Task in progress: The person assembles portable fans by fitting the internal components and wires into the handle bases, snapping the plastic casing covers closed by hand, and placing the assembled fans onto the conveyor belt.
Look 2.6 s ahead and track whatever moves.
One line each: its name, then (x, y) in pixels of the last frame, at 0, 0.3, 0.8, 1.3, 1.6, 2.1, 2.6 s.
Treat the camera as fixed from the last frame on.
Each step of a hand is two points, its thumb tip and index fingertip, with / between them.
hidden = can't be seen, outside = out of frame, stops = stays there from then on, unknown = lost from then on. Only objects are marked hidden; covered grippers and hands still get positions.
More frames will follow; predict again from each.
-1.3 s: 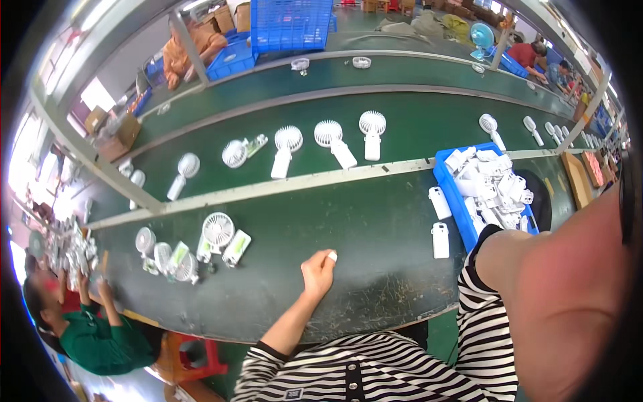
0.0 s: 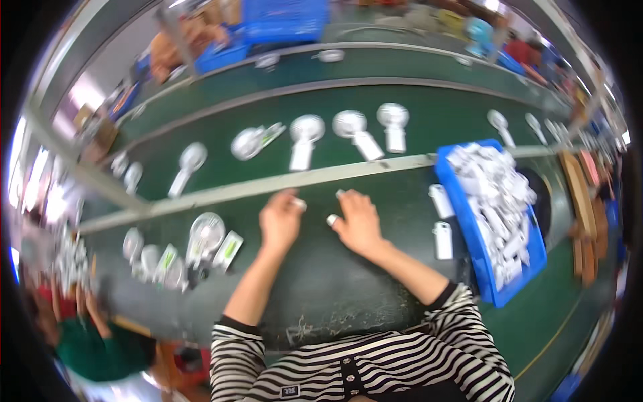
white portable fan with open wired handle: (247, 144) (241, 147) (243, 152) (309, 236) (367, 255) (365, 249) (357, 249)
left hand: (296, 205)/(292, 193) (242, 162)/(230, 135) (250, 146)/(240, 143) (285, 232)/(297, 220) (363, 299)/(361, 288) (336, 314)/(313, 283) (345, 300)/(333, 271)

